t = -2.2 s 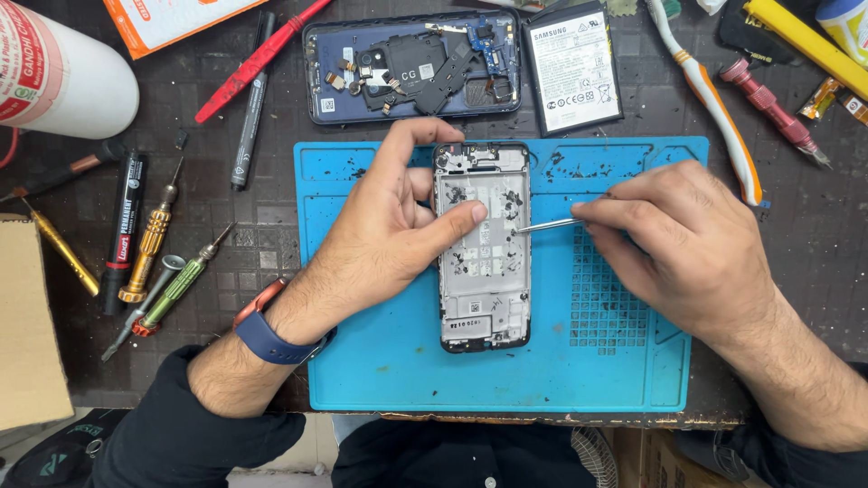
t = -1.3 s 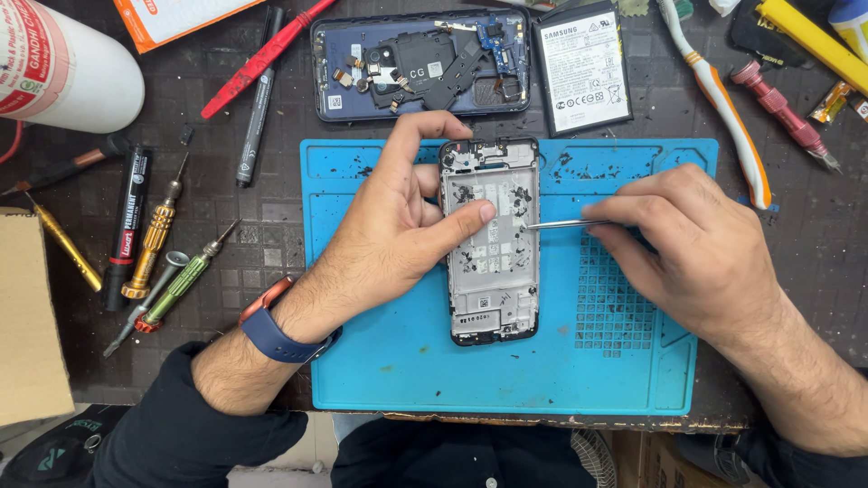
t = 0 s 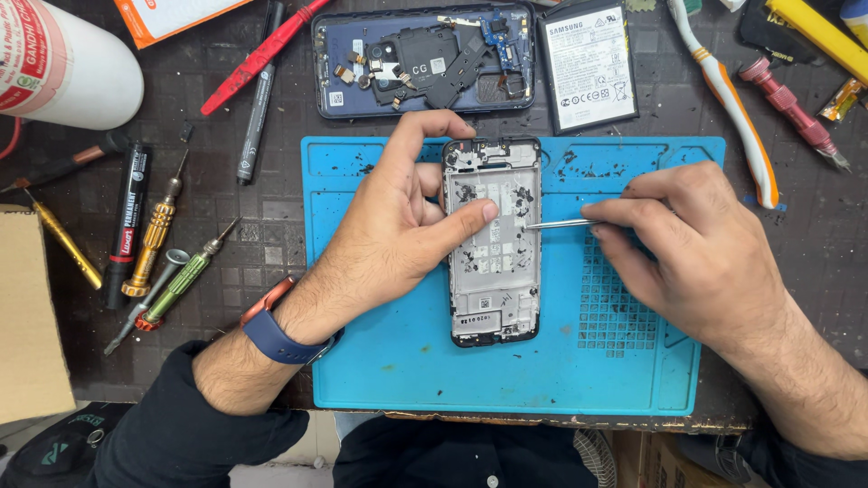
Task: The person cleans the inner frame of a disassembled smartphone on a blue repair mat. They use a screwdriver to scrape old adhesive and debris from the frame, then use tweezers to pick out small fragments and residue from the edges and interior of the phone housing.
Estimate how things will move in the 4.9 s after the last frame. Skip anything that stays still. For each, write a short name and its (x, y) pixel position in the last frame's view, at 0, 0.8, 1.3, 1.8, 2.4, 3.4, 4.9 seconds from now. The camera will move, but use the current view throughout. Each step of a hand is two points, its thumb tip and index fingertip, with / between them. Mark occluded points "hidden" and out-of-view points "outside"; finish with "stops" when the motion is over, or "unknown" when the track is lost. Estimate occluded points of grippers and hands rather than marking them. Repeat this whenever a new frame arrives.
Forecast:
right hand: (604, 233)/(599, 209) (614, 234)/(605, 211) (608, 231)/(600, 212) (606, 234)/(589, 214) (599, 231)/(593, 216) (601, 226)/(617, 213) (606, 232)/(617, 224)

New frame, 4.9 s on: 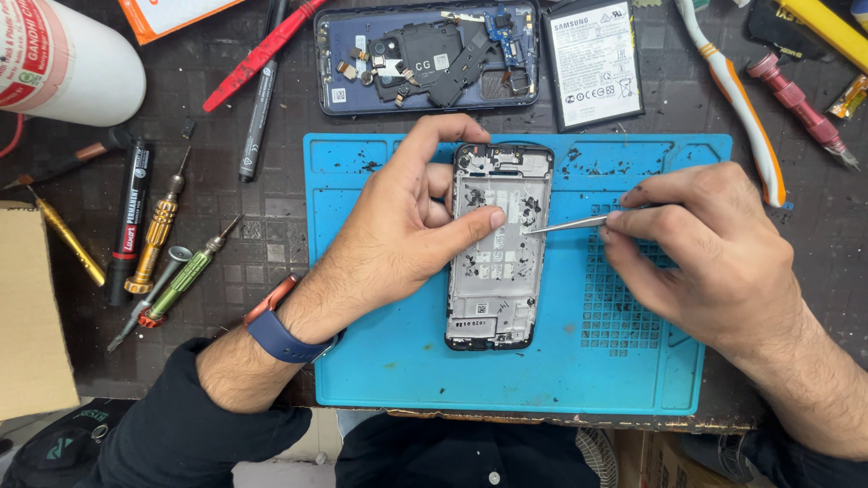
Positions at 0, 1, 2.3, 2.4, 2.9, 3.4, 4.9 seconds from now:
gray smartphone inner frame: (498, 247) (488, 254) stops
silver metal tweezers: (586, 222) (575, 243) (577, 243) (575, 242) (582, 239) (579, 242) (574, 238)
left hand: (496, 217)/(483, 140) (502, 223)/(507, 139) (506, 224)/(508, 147) stops
right hand: (611, 230)/(622, 222) (600, 257)/(594, 229) (601, 256)/(597, 228) (601, 254)/(597, 228) (613, 247)/(621, 241) (601, 256)/(593, 227) (607, 240)/(597, 230)

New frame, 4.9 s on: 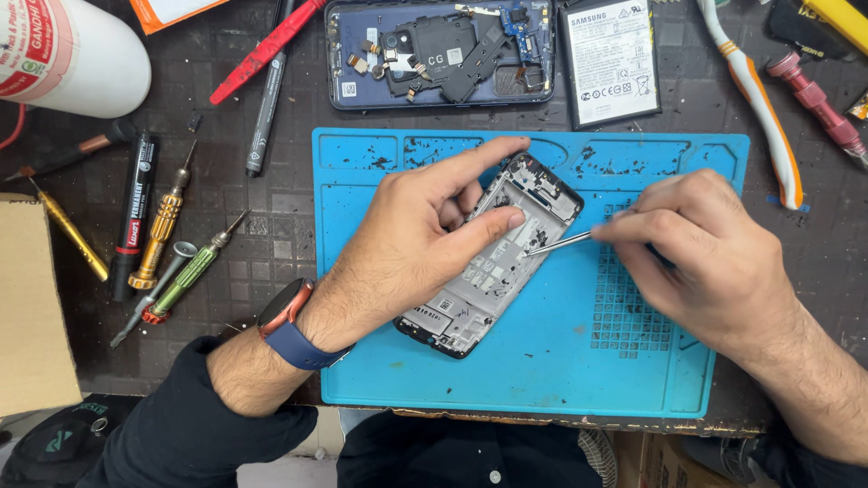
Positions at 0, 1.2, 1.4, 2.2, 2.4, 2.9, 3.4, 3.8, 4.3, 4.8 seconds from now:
gray smartphone inner frame: (491, 255) (499, 239) stops
silver metal tweezers: (583, 237) (591, 224) stops
left hand: (516, 223)/(521, 143) (502, 191)/(499, 172) (500, 189)/(488, 182) (497, 192)/(476, 198) (498, 190)/(484, 192) (500, 191)/(477, 193) (501, 191)/(481, 191) (500, 189)/(483, 190) stops
right hand: (616, 240)/(607, 229) (616, 232)/(621, 209) (613, 238)/(611, 211) (612, 233)/(626, 222) (613, 232)/(640, 232) (615, 236)/(607, 211) (615, 232)/(624, 218) (620, 226)/(623, 216) (617, 225)/(626, 214) (619, 227)/(619, 210)

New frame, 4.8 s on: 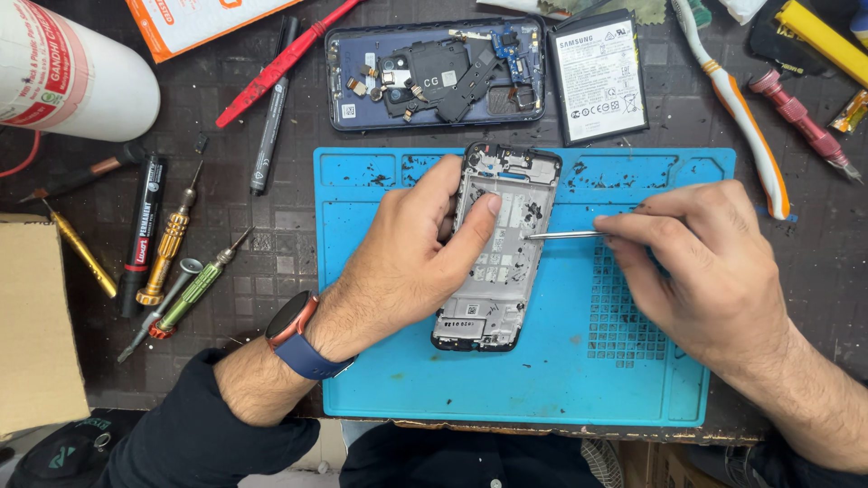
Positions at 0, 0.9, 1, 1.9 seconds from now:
silver metal tweezers: (580, 235) (587, 236) (590, 236) (596, 247)
left hand: (495, 207)/(484, 200) (502, 210)/(490, 202) (501, 211)/(489, 204) (506, 217)/(481, 220)
right hand: (614, 238)/(613, 222) (624, 240)/(617, 232) (621, 237)/(624, 236) (609, 245)/(634, 248)

